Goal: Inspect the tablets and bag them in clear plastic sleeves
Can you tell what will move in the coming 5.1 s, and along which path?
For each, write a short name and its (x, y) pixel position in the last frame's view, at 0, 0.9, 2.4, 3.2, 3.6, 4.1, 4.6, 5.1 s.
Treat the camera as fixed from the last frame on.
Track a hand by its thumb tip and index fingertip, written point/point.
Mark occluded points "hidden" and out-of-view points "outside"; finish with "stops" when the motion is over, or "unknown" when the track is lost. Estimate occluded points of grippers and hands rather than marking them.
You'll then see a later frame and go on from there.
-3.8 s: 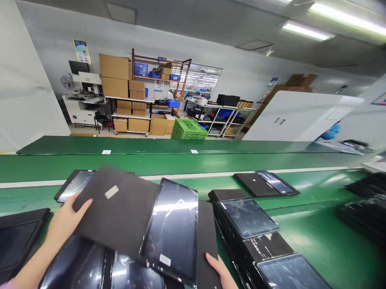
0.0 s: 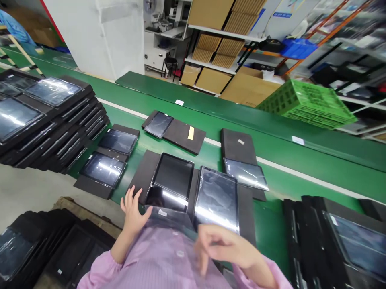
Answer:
gray tablet in clear plastic film: (170, 183) (170, 183) (170, 183) (165, 187) (163, 189) (167, 172) (194, 178) (232, 186)
gray tablet in clear plastic film: (217, 201) (217, 201) (217, 201) (218, 207) (198, 200) (186, 186) (229, 180) (226, 194)
left hand: (147, 204)/(141, 190) (155, 192)/(155, 177) (189, 212)/(187, 202) unknown
right hand: (201, 247)/(206, 252) (225, 160)/(223, 158) (231, 209)/(228, 203) (243, 211)/(237, 207) (221, 203)/(215, 196) (204, 187)/(208, 192) (277, 174)/(263, 179) (261, 212)/(251, 205)

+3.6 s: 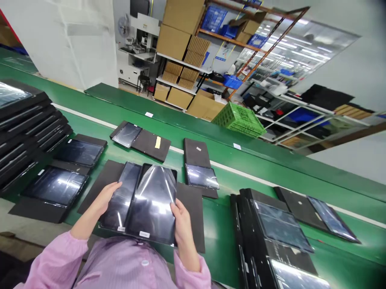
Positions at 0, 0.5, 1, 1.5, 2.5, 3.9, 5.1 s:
gray tablet in clear plastic film: (122, 197) (124, 179) (146, 181) (173, 184) (180, 205) (184, 210) (168, 197)
gray tablet in clear plastic film: (153, 203) (142, 191) (172, 180) (169, 193) (171, 203) (174, 210) (161, 197)
left hand: (124, 182)/(122, 184) (134, 179)/(129, 181) (158, 169)/(154, 167) (150, 178)/(148, 177) (182, 161)/(183, 173) (182, 170)/(186, 181) (162, 147)/(164, 154)
right hand: (171, 202)/(169, 198) (157, 189)/(162, 194) (200, 170)/(196, 177) (188, 203)/(186, 199) (182, 204)/(179, 205) (176, 212)/(188, 193) (155, 248)/(166, 197)

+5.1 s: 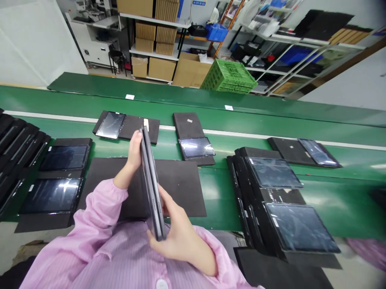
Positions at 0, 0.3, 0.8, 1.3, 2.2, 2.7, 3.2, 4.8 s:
gray tablet in clear plastic film: (155, 183) (150, 176) (150, 173) (154, 181) (162, 184) (181, 170) (166, 181) (156, 177)
gray tablet in clear plastic film: (150, 184) (144, 177) (145, 174) (148, 182) (155, 187) (163, 178) (159, 183) (150, 178)
left hand: (139, 132)/(145, 138) (142, 139)/(146, 134) (144, 134)/(151, 128) (140, 139)/(152, 132) (138, 148)/(152, 139) (145, 135)/(153, 140) unknown
right hand: (152, 233)/(154, 183) (149, 217)/(151, 184) (151, 196)/(149, 180) (151, 192)/(155, 169) (151, 186)/(155, 158) (167, 184)/(165, 175) (154, 203)/(159, 178) (146, 220)/(156, 181)

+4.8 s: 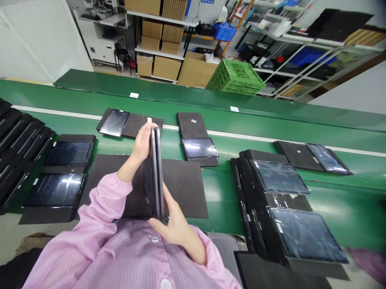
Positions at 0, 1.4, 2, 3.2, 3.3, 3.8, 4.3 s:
gray tablet in clear plastic film: (159, 176) (161, 196) (146, 172) (147, 173) (146, 172) (127, 174) (126, 178)
gray tablet in clear plastic film: (153, 177) (154, 196) hidden hidden hidden (197, 178) (170, 184)
left hand: (150, 123)/(157, 131) (163, 177)/(170, 153) (135, 180)/(139, 173) (138, 181)/(138, 176) (137, 181)/(138, 176) (120, 175)/(121, 175) (113, 179)/(115, 180)
right hand: (148, 219)/(158, 180) (165, 171)/(168, 157) (158, 161)/(157, 167) (169, 165)/(170, 164) (160, 173)/(162, 172) (209, 186)/(209, 191) (158, 196)/(157, 189)

